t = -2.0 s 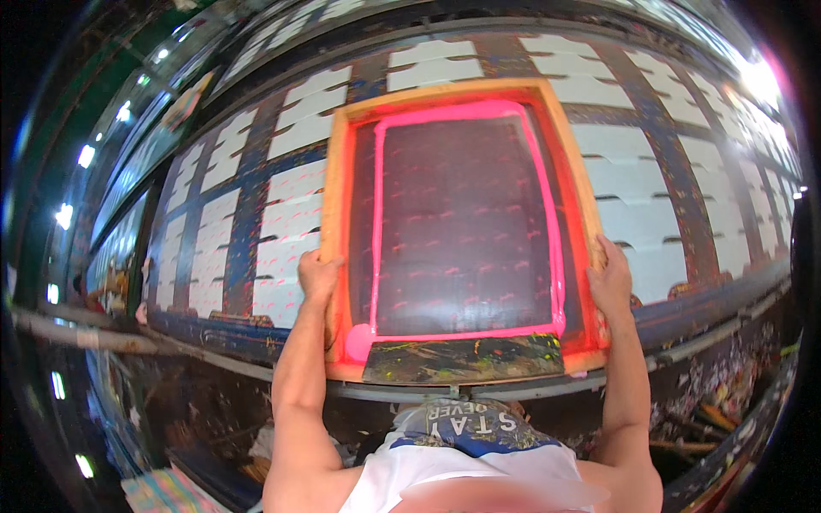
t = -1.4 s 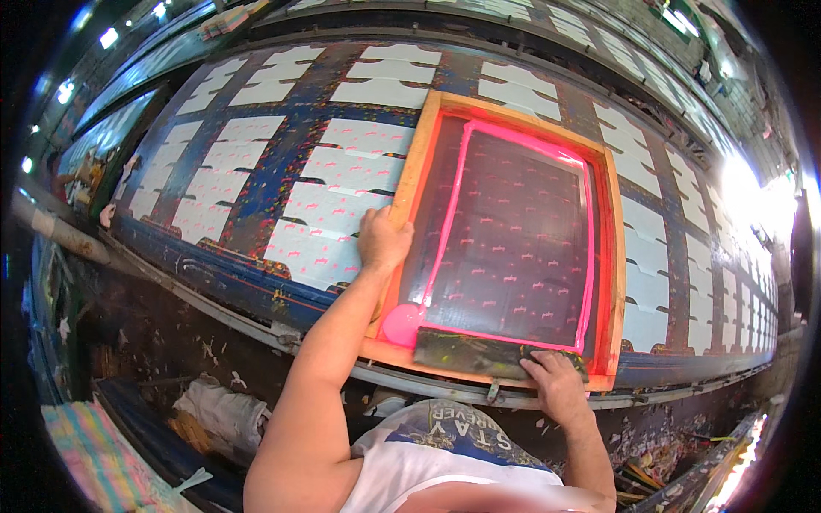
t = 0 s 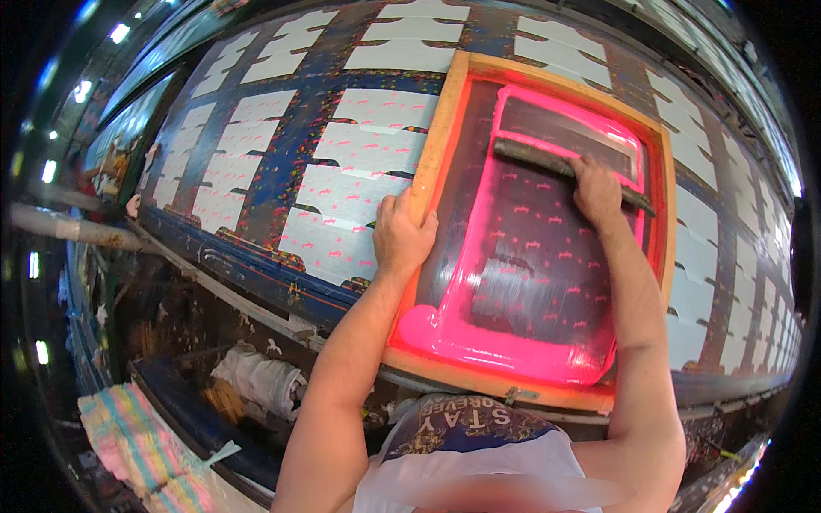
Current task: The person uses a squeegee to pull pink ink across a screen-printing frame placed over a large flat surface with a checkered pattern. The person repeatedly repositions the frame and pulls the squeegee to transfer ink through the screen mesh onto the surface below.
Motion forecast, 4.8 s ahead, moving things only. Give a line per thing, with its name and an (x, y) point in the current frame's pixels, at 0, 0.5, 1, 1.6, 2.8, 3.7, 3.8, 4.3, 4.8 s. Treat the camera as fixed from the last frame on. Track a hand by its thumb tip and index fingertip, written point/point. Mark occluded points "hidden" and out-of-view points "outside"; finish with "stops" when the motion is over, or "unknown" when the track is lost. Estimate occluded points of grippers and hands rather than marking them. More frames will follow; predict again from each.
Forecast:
wooden screen-printing frame: (545, 224) (533, 214) (545, 222) (551, 231) (558, 227) (590, 231) (603, 232) (668, 259) (686, 267)
dark paint-stained squeegee: (577, 173) (576, 106) (575, 168) (536, 345) (504, 363) (536, 369) (553, 370) (625, 387) (640, 389)
left hand: (431, 214)/(408, 189) (425, 216)/(402, 195) (424, 208)/(405, 189) (432, 198)/(413, 178) (406, 197)/(383, 201) (418, 204)/(411, 200) (438, 205)/(430, 200) (549, 243)/(538, 234) (578, 255)/(567, 246)
right hand: (584, 179)/(571, 161) (583, 105)/(571, 94) (582, 175)/(570, 162) (533, 360)/(529, 337) (631, 322)/(659, 298) (676, 311)/(686, 288) (684, 312)/(695, 291) (710, 330)/(720, 313) (715, 335)/(725, 320)

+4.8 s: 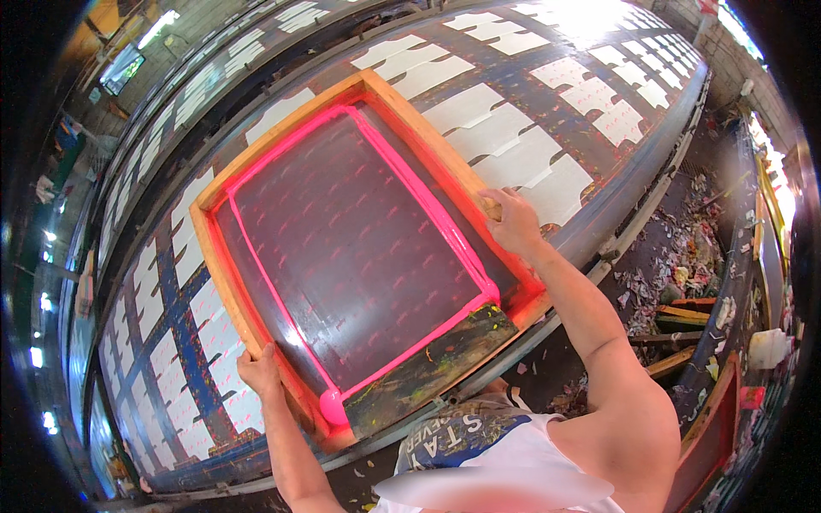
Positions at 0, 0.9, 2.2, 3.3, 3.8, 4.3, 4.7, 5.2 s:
wooden screen-printing frame: (349, 246) (369, 256) (360, 267) (357, 262) (360, 262) (363, 256) (362, 253) (363, 260)
dark paint-stained squeegee: (432, 372) (429, 371) (369, 254) (321, 187) (398, 305) (431, 364) (428, 375) (432, 372)
left hand: (270, 345)/(262, 346) (280, 338)/(274, 343) (283, 331)/(263, 331) (275, 338)/(262, 340) (276, 326)/(258, 325) (273, 323)/(255, 324) (264, 328)/(260, 345) (270, 336)/(265, 352)
right hand: (491, 220)/(484, 194) (463, 377)/(447, 363) (379, 254)/(358, 249) (327, 184)/(317, 185) (407, 303)/(391, 301) (428, 386)/(418, 361) (482, 328)/(471, 310) (493, 235)/(489, 197)

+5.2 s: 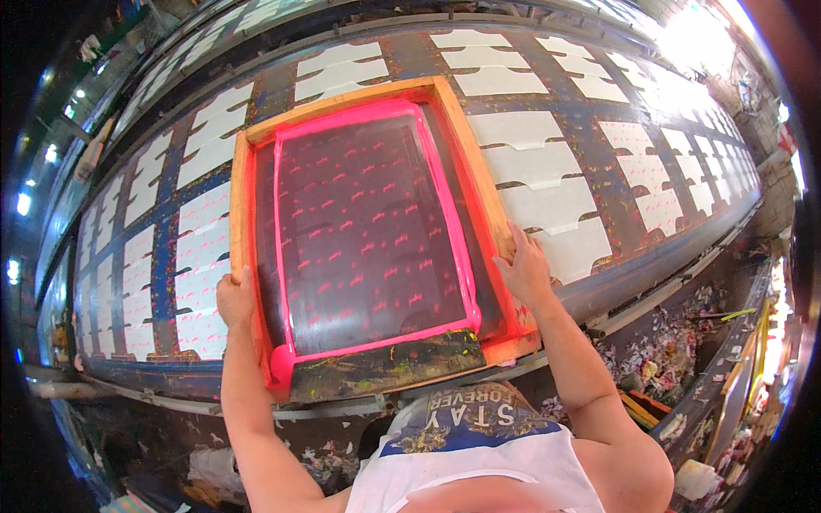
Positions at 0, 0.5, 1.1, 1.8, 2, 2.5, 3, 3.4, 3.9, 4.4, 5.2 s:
wooden screen-printing frame: (366, 233) (367, 235) (441, 203) (537, 182) (539, 180) (509, 204) (527, 195) (533, 192) (532, 190) (524, 188) (525, 194)
dark paint-stained squeegee: (387, 366) (391, 373) (471, 346) (567, 316) (569, 316) (574, 312) (575, 290) (583, 293) (547, 187) (504, 98) (521, 136)
left hand: (247, 269)/(236, 282) (253, 281)/(242, 287) (292, 256)/(279, 263) (397, 239)/(380, 248) (397, 241)/(381, 249) (407, 242)/(385, 247) (432, 221)/(410, 218) (451, 211)/(424, 204) (436, 216)/(413, 210) (430, 226)/(409, 221) (427, 221)/(405, 216)
right hand: (498, 261)/(511, 224) (506, 244)/(508, 212) (568, 212)/(567, 189) (627, 209)/(628, 189) (629, 211)/(628, 191) (614, 302)/(609, 281) (585, 296)/(568, 285) (599, 301)/(582, 285) (556, 193)/(537, 177) (510, 100)/(494, 92) (533, 138)/(522, 136)

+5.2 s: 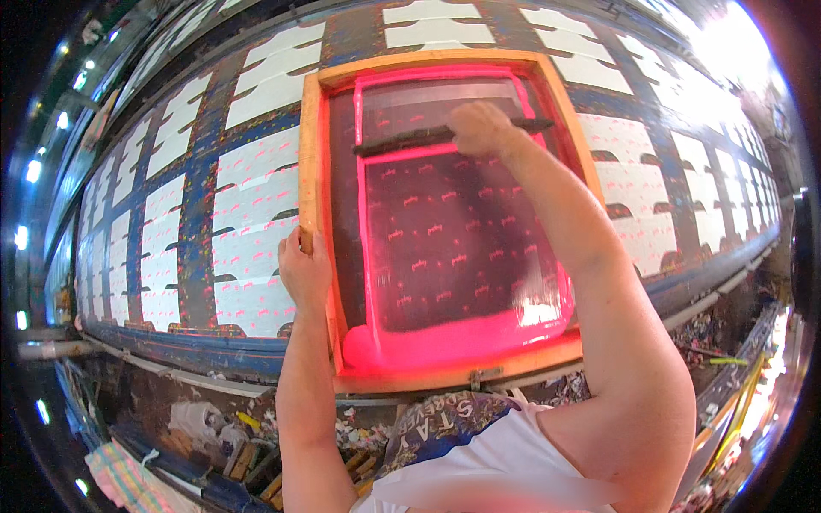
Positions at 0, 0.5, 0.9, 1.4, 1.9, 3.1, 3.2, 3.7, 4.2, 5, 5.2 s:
wooden screen-printing frame: (446, 205) (452, 206) (455, 200) (442, 194) (464, 202) (576, 202) (598, 201) (647, 214) (659, 208) (698, 186) (702, 187)
dark paint-stained squeegee: (453, 132) (482, 303) (478, 344) (443, 330) (472, 352) (551, 362) (577, 364) (634, 362) (649, 336) (706, 280) (710, 279)
left hand: (316, 234)/(298, 227) (325, 225)/(304, 214) (320, 221)/(300, 216) (303, 226)/(285, 236) (309, 237)/(291, 248) (330, 226)/(315, 247) (353, 231)/(336, 252) (424, 260)/(397, 250) (501, 223)/(488, 204) (643, 202)/(634, 190) (652, 203)/(643, 191)
right hand: (466, 136)/(456, 131) (489, 305)/(468, 294) (462, 366)/(467, 333) (583, 283)/(591, 250) (601, 251)/(602, 231) (702, 245)/(694, 214) (710, 248)/(702, 218) (727, 254)/(719, 225) (726, 238)/(716, 215) (735, 219)/(727, 207) (736, 222)/(729, 210)

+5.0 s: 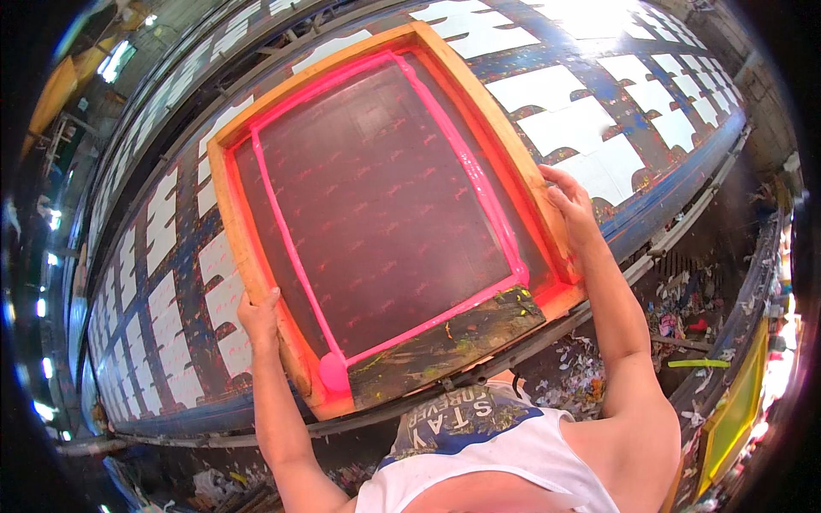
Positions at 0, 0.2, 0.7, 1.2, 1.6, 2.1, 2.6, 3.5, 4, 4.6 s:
wooden screen-printing frame: (375, 208) (389, 200) (395, 203) (405, 210) (400, 217) (398, 223) (393, 222) stops
dark paint-stained squeegee: (448, 346) (461, 342) (462, 341) (461, 342) (460, 315) (466, 323) (394, 180) (352, 110) (398, 202) (446, 324)
left hand: (275, 291)/(264, 284) (284, 287)/(272, 279) (291, 288)/(282, 285) (302, 282)/(291, 283) (300, 268)/(283, 263) (300, 264)/(279, 259) (294, 277)/(274, 273) (288, 291)/(268, 283) (288, 276)/(269, 270) (286, 266)/(269, 262)
right hand: (547, 190)/(540, 168) (562, 189)/(553, 167) (553, 195)/(551, 170) (502, 348)/(482, 336) (473, 326)/(452, 311) (484, 332)/(454, 317) (404, 185)/(380, 177) (353, 109)/(341, 107) (411, 202)/(397, 199) (451, 335)/(433, 319)

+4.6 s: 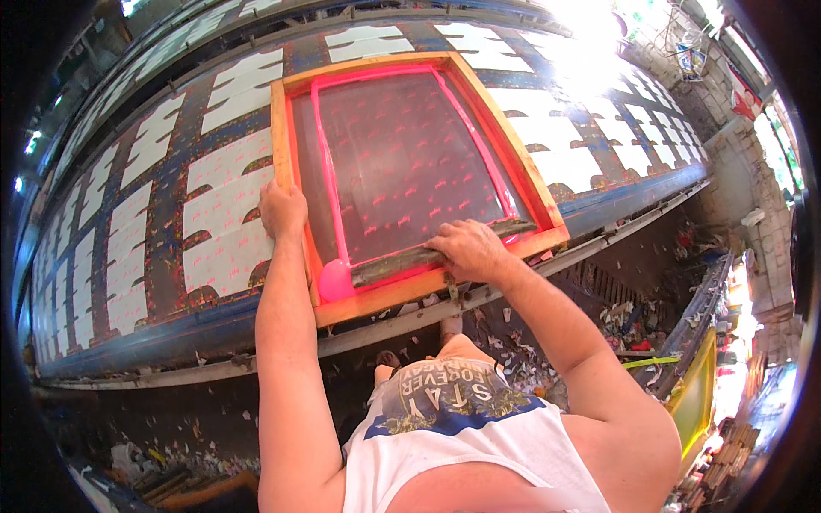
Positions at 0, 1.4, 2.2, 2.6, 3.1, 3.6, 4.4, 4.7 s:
wooden screen-printing frame: (400, 167) (401, 161) (484, 134) (527, 133) (528, 134) (518, 150) (541, 139) (541, 140)
dark paint-stained squeegee: (444, 253) (438, 280) (526, 245) (573, 234) (573, 234) (584, 221) (598, 213) (592, 210)
left hand: (292, 186)/(273, 182) (279, 213)/(265, 220) (346, 175)/(336, 175) (421, 166)/(409, 165) (424, 167)/(410, 168) (446, 170)/(430, 175) (474, 150)/(453, 145) (467, 150)/(448, 146)
right hand: (447, 264)/(432, 247) (515, 169)/(511, 139) (573, 144)/(567, 122) (600, 155)/(597, 132) (601, 156)/(600, 133) (607, 235)/(600, 221) (605, 218)/(592, 209) (602, 217)/(587, 206)

